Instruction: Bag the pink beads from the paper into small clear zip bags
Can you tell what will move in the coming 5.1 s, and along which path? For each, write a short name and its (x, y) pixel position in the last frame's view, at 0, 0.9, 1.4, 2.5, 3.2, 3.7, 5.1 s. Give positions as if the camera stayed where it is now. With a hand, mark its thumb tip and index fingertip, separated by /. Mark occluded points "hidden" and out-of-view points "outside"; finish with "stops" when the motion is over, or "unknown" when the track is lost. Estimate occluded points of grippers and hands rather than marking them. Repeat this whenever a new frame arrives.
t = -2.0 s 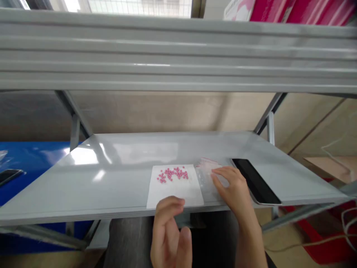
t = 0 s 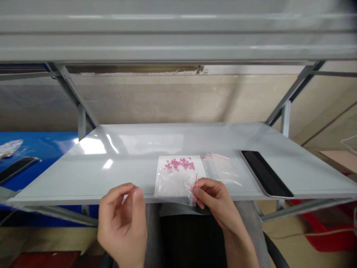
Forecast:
small clear zip bag: (176, 187) (186, 206) (186, 200) (167, 190) (163, 192) (162, 189) (158, 189)
left hand: (141, 188)/(131, 187) (187, 201)/(184, 224) (181, 205)/(173, 222) (177, 191)/(164, 176) (173, 191)/(163, 176) (171, 190)/(159, 175) (169, 189)/(158, 175)
right hand: (191, 187)/(193, 193) (182, 212)/(190, 212) (194, 200)/(200, 210) (180, 168)/(179, 169) (169, 173)/(166, 174) (173, 171)/(171, 173) (172, 171)/(169, 171)

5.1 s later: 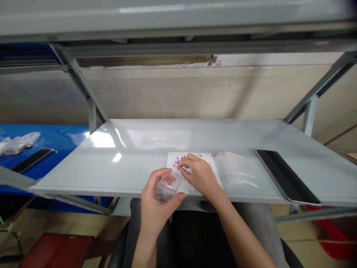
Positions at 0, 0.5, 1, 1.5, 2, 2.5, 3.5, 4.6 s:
small clear zip bag: (171, 187) (175, 191) (171, 208) (175, 208) (173, 201) (172, 193) (176, 196) (179, 203)
left hand: (182, 188)/(171, 172) (188, 193)/(175, 173) (191, 244)/(175, 186) (193, 238)/(178, 189) (191, 234)/(177, 185) (186, 214)/(177, 177) (192, 212)/(181, 177) (195, 238)/(184, 186)
right hand: (182, 168)/(180, 168) (182, 180)/(176, 181) (181, 165)/(178, 165) (181, 169)/(176, 169) (179, 167)/(175, 171) (179, 167)/(175, 169) (181, 192)/(176, 190) (200, 165)/(196, 168)

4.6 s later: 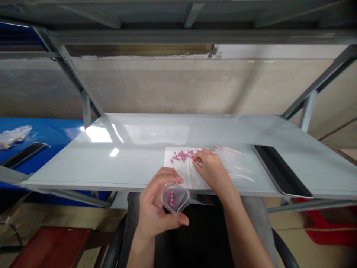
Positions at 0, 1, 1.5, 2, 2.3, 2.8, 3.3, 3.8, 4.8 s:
small clear zip bag: (175, 199) (178, 197) (179, 193) (176, 183) (182, 191) (185, 196) (187, 198) (183, 194) (183, 194)
left hand: (191, 233)/(180, 181) (199, 221)/(184, 180) (198, 204)/(187, 178) (186, 187)/(169, 167) (171, 184)/(172, 177) (176, 188)/(175, 199) (181, 188)/(181, 197) (177, 186)/(178, 193) (180, 190)/(180, 187)
right hand: (197, 160)/(194, 163) (190, 167)/(190, 169) (184, 183)/(179, 182) (186, 185)/(184, 186) (190, 180)/(190, 181) (192, 190)/(186, 186) (191, 189)/(188, 189) (188, 187)/(185, 189) (186, 192)/(190, 193)

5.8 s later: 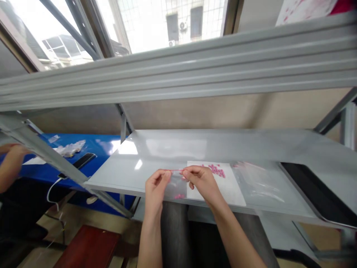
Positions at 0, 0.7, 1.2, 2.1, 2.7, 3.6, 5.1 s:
small clear zip bag: (176, 185) (175, 173) (174, 179) stops
small clear zip bag: hidden hidden hidden (257, 179) (203, 193) (202, 212) (197, 217)
left hand: (170, 172)/(171, 179) (170, 171)/(171, 158) (174, 187)/(179, 177) (170, 189)/(171, 181) (200, 196)/(198, 188) (183, 191)/(177, 197) (206, 236)/(201, 195)
right hand: (182, 171)/(181, 178) (306, 204)/(292, 195) (296, 197)/(286, 184) (277, 179)/(271, 180) (209, 213)/(203, 204) (205, 219)/(211, 222) (205, 212)/(213, 222)

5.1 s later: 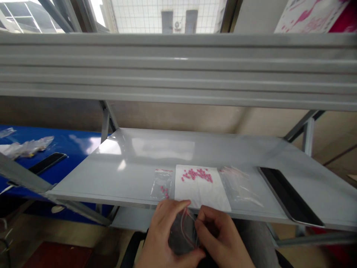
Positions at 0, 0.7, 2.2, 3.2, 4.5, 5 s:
small clear zip bag: (185, 227) (184, 222) (184, 219) stops
left hand: (195, 249)/(192, 206) (190, 216)/(181, 203) (191, 212)/(183, 198) stops
right hand: (195, 224)/(203, 235) (187, 178)/(188, 182) (183, 175)/(179, 179) (184, 174)/(181, 176) (190, 176)/(189, 178) (193, 185)/(190, 187)

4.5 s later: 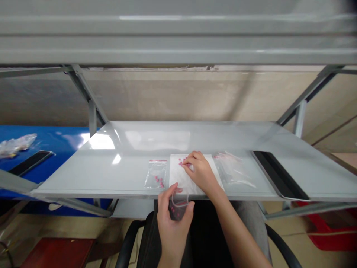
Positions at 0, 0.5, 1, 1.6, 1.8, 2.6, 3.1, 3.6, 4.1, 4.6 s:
small clear zip bag: (178, 205) (179, 206) (179, 205) (182, 211) (187, 213) (198, 218) (195, 214) (190, 214) (162, 204) (156, 176)
left hand: (186, 200)/(176, 186) (187, 200)/(177, 187) (186, 201)/(177, 187) (191, 206)/(178, 189) (194, 212)/(177, 185) (192, 210)/(195, 216) (187, 209)/(189, 214) (184, 207)/(184, 216) (154, 190)/(154, 192) (146, 160)/(141, 152)
right hand: (185, 165)/(183, 167) (187, 173)/(184, 175) (183, 165)/(182, 167) (189, 213)/(186, 212) (196, 205)/(196, 206) (202, 213)/(196, 207) (198, 205)/(201, 205) (192, 205)/(200, 204) (171, 187)/(172, 187) (194, 167)/(189, 158)

